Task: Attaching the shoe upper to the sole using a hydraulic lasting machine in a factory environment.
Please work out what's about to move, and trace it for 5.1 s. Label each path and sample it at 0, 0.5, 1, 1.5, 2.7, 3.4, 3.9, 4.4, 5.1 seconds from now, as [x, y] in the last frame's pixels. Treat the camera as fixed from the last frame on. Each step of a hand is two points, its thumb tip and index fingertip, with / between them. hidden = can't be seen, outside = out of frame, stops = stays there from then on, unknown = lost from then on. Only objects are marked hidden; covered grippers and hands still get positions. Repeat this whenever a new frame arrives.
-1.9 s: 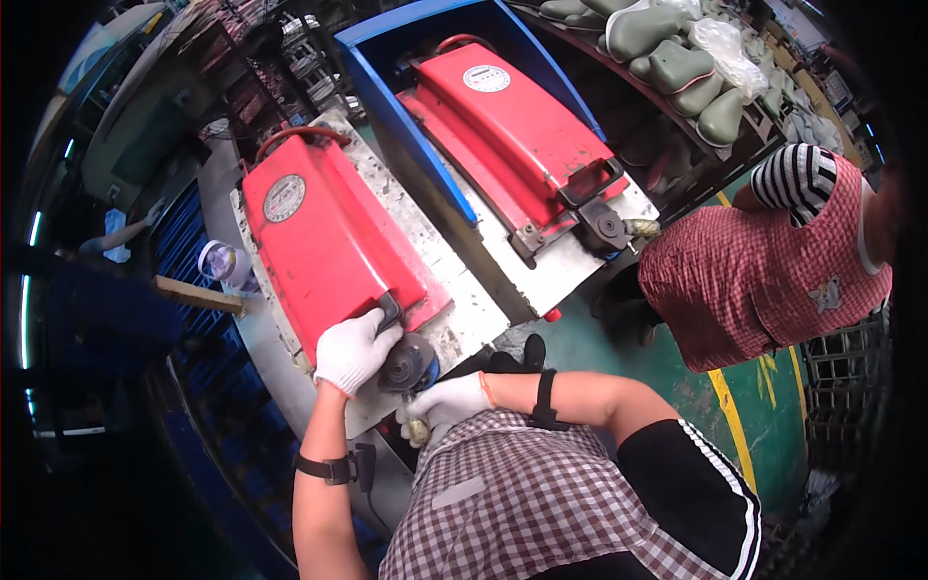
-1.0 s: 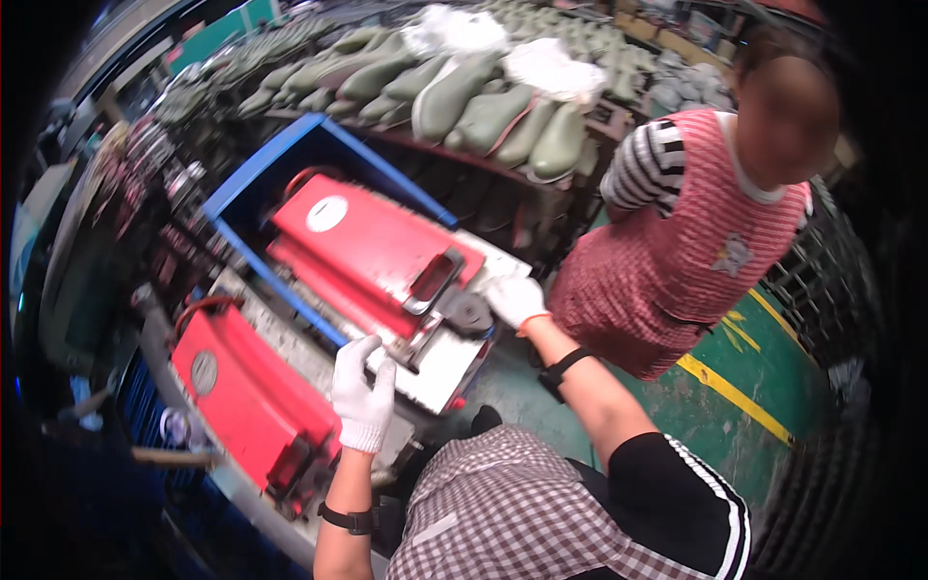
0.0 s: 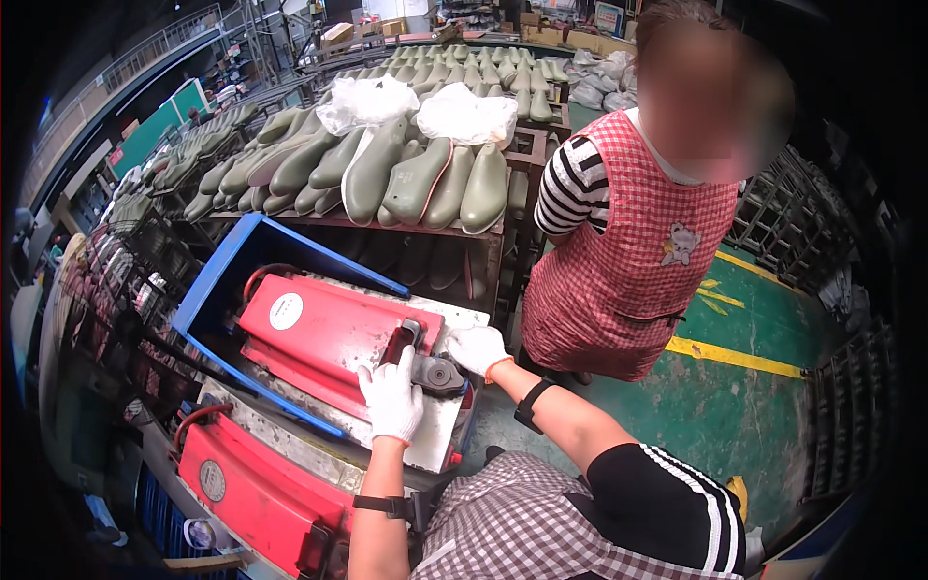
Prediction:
red press lid with white round label: [336, 331] [336, 331] [336, 331] [328, 321] [277, 214] stops
black leather shoe on a last: hidden hidden hidden hidden [372, 381] [331, 473] [323, 495] [318, 497] outside
left hand: [415, 388]/[406, 346] [412, 387]/[405, 347] [408, 380]/[402, 344] [395, 367]/[381, 326] [342, 468]/[326, 456] [335, 504]/[333, 490] [332, 518]/[323, 504] [330, 523]/[319, 510] outside
right hand: [449, 340]/[455, 341] [447, 339]/[453, 340] [460, 370]/[462, 363] [458, 411]/[456, 376] [388, 357]/[366, 388] [364, 442]/[345, 491] [353, 467]/[339, 507] [342, 470]/[328, 520] outside/[313, 567]

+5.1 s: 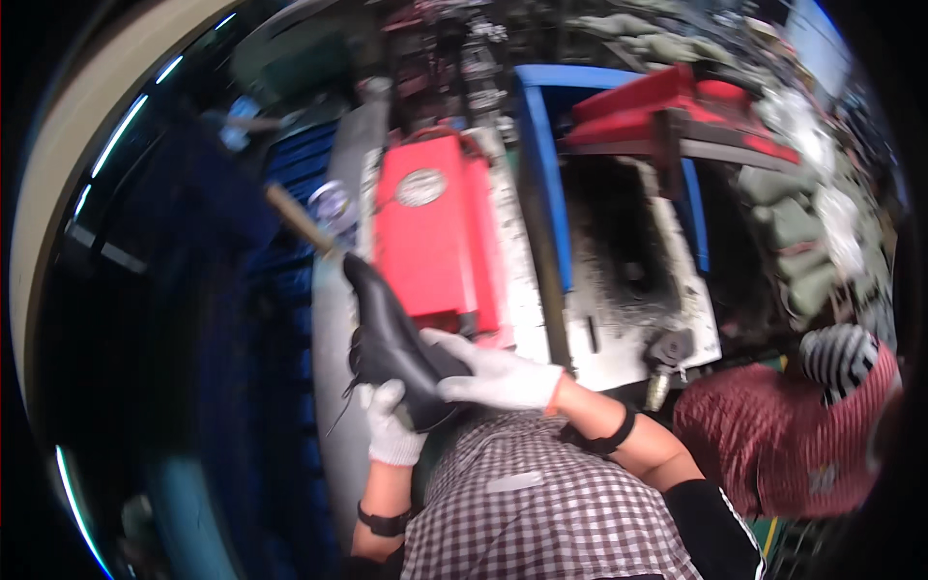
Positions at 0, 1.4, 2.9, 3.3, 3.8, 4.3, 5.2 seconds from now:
red press lid with white round label: [679, 116] [679, 116] [679, 116] [679, 116] [688, 127] [686, 166] [631, 235]
black leather shoe on a last: hidden hidden [476, 335] [642, 253] [627, 231] [643, 261] hidden
left hand: [392, 384]/[404, 348] [276, 439]/[258, 451] [459, 406]/[461, 362] [599, 297]/[545, 234] [712, 151]/[691, 86] [722, 163]/[720, 125] [637, 330]/[663, 313]
right hand: [448, 390]/[436, 334] [540, 396]/[539, 369] [504, 402]/[512, 337] [643, 277]/[660, 245] [629, 272]/[640, 243] [654, 287]/[679, 262] [691, 384]/[678, 382]

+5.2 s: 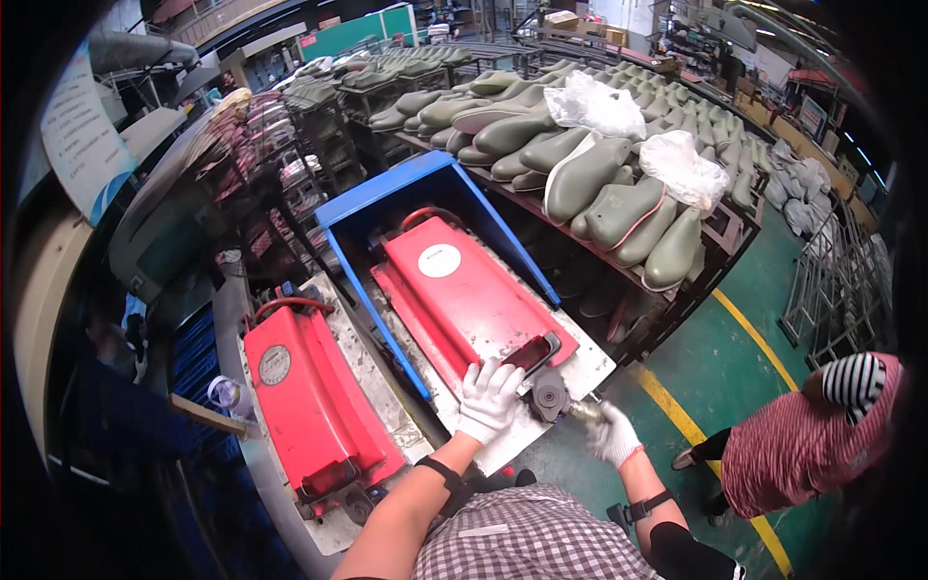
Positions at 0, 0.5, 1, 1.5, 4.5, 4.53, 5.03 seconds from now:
left hand: [509, 396]/[520, 370] [438, 443]/[439, 421] [357, 473]/[343, 481] [364, 473]/[363, 476] [355, 472]/[353, 474] stops
right hand: [605, 401]/[591, 407] [563, 368]/[566, 369] [558, 364]/[560, 367] [556, 364]/[559, 366] stops

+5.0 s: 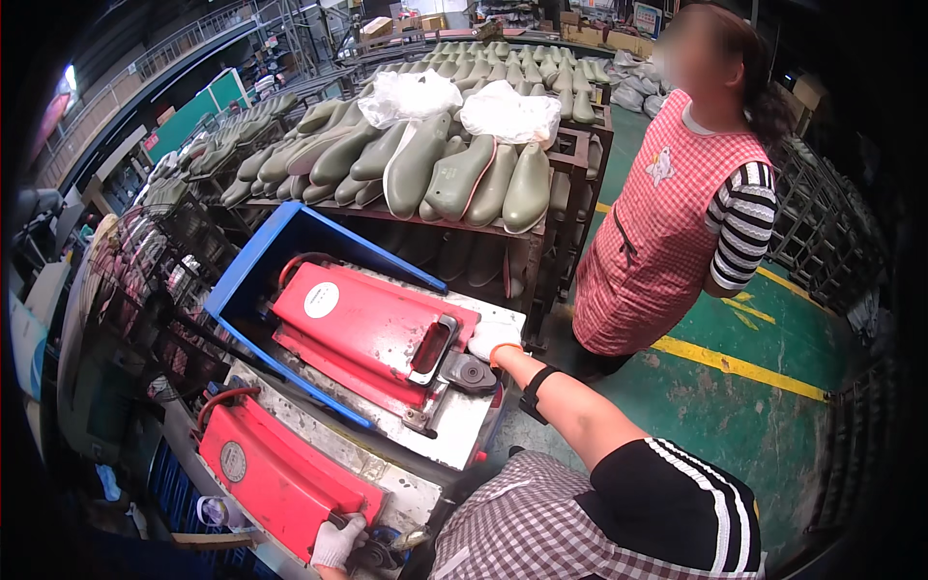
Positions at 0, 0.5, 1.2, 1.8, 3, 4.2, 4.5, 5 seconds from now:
red press lid with grey round label: [286, 478] [286, 478] [286, 478] [286, 478] [286, 478] [270, 496] [242, 512] [209, 517]
left hand: [361, 519]/[361, 520] [360, 518]/[361, 521] [359, 517]/[361, 520] [360, 520]/[361, 521] [370, 513]/[371, 521] [325, 528]/[319, 523] [221, 521]/[191, 505] outside
right hand: [473, 340]/[478, 341] [472, 340]/[479, 341] [472, 340]/[479, 341] [473, 340]/[479, 341] [454, 355]/[448, 353] [417, 577]/[428, 565] [311, 513]/[302, 481] [326, 491]/[315, 487]

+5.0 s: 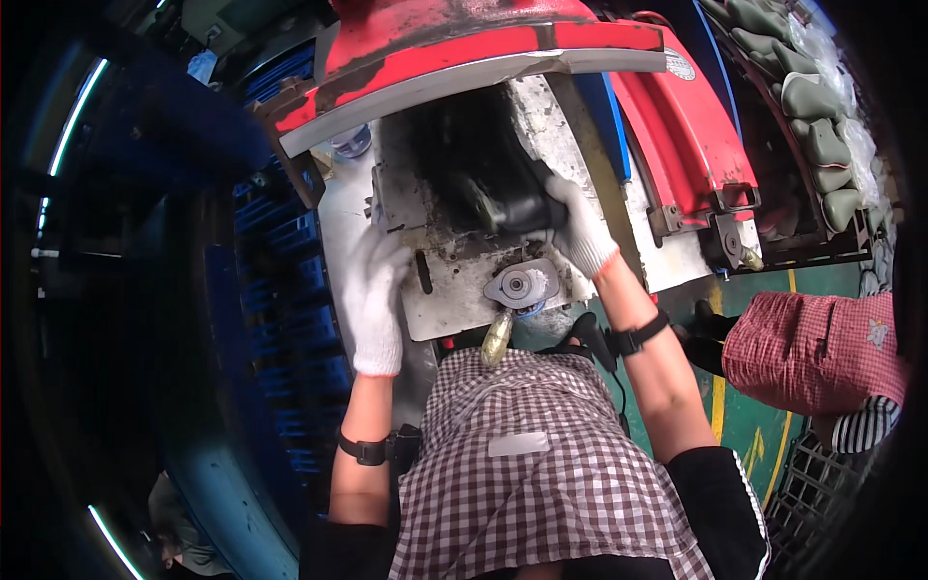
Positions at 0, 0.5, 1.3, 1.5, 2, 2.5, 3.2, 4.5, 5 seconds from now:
black leather shoe on a last: [490, 174] [454, 251] [266, 311] hidden hidden hidden hidden hidden hidden
black leather shoe on a last: hidden hidden hidden hidden hidden hidden hidden [309, 457] [315, 435]
left hand: [384, 266]/[375, 233] [406, 273]/[450, 240] [282, 323]/[258, 331] [301, 324]/[266, 316] [386, 299]/[383, 289] [392, 369]/[391, 367] [429, 482]/[428, 470] [293, 466]/[302, 451] [312, 449]/[318, 436]
right hand: [546, 182]/[520, 168] [512, 282]/[489, 239] [519, 276]/[510, 258] [514, 278]/[509, 259] [499, 279]/[504, 271] [496, 278]/[501, 268] [511, 270]/[506, 255] [529, 261]/[521, 243] [504, 280]/[494, 263]

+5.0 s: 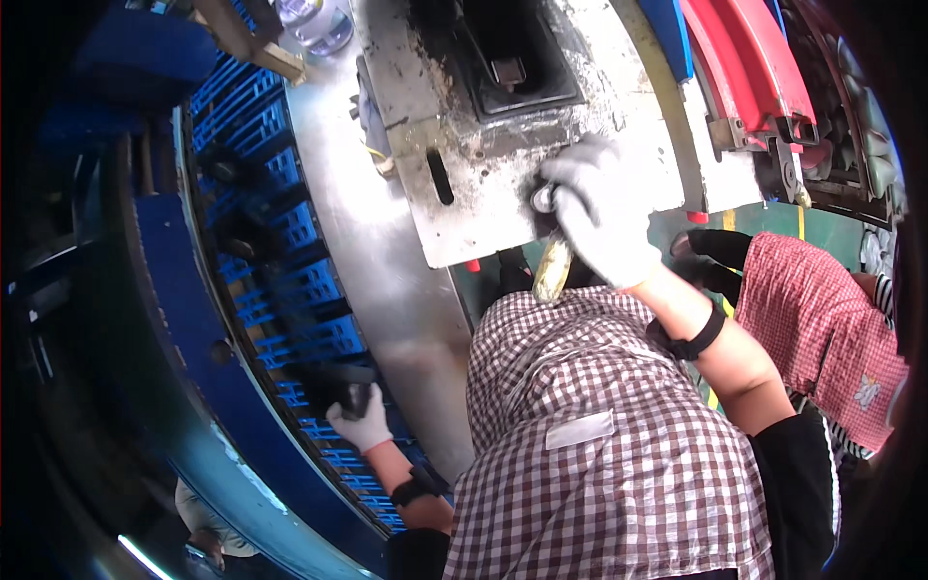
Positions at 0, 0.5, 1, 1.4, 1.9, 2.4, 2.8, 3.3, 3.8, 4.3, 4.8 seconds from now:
red press lid with grey round label: hidden hidden hidden outside [531, 8] [521, 2] stops
metal locking cam with taped handle and blue base: [551, 215] [551, 215] [551, 215] [551, 215] [575, 205] [570, 196] [585, 199] stops
black leather shoe on a last: [331, 384] [482, 33] [474, 19] hidden hidden hidden hidden hidden hidden hidden hidden
left hand: [331, 403]/[335, 384] [315, 236]/[219, 167] unknown
right hand: [566, 192]/[553, 170] [503, 76]/[504, 13] [472, 73]/[473, 22] [617, 211]/[607, 212] [523, 244]/[499, 256] [509, 245]/[513, 257] [679, 172]/[668, 179] [775, 144]/[766, 149] stops

